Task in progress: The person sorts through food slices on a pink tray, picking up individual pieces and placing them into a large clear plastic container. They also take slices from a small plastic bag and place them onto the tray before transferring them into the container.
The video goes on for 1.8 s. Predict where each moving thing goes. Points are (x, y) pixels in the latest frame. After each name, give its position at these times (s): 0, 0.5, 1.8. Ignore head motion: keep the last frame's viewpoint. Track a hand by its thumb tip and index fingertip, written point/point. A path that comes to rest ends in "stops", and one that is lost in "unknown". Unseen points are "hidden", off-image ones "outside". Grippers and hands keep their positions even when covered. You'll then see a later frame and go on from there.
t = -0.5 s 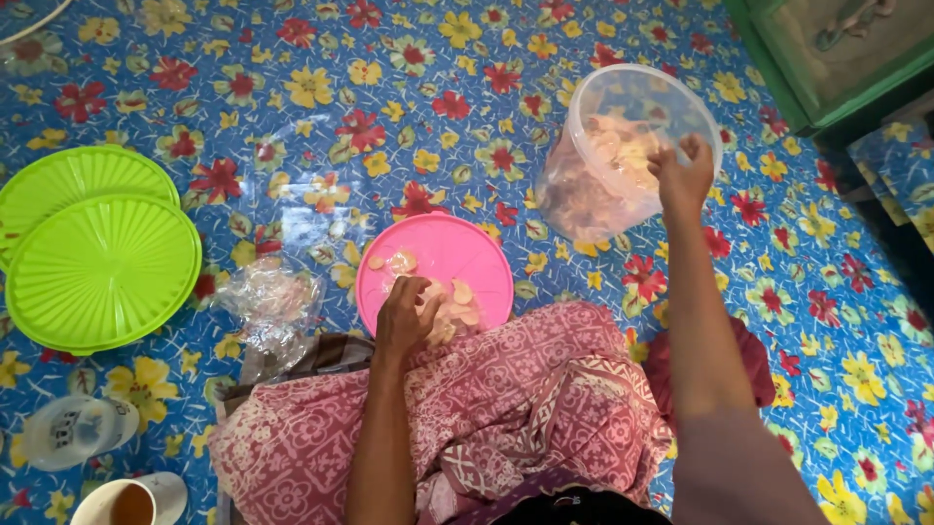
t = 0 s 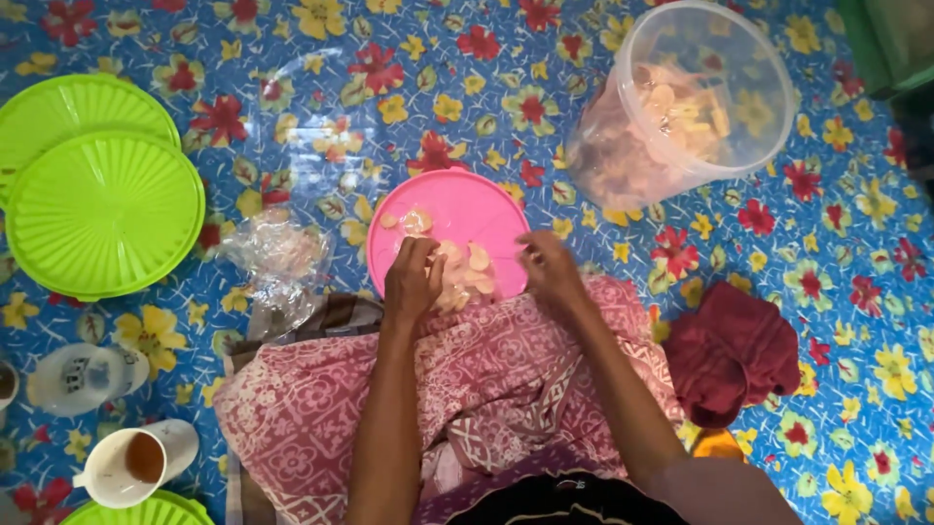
left hand: (445, 257)/(438, 247) (443, 257)/(439, 247) (469, 272)/(466, 274)
right hand: (520, 257)/(516, 239) (498, 282)/(487, 258) (473, 275)/(472, 272)

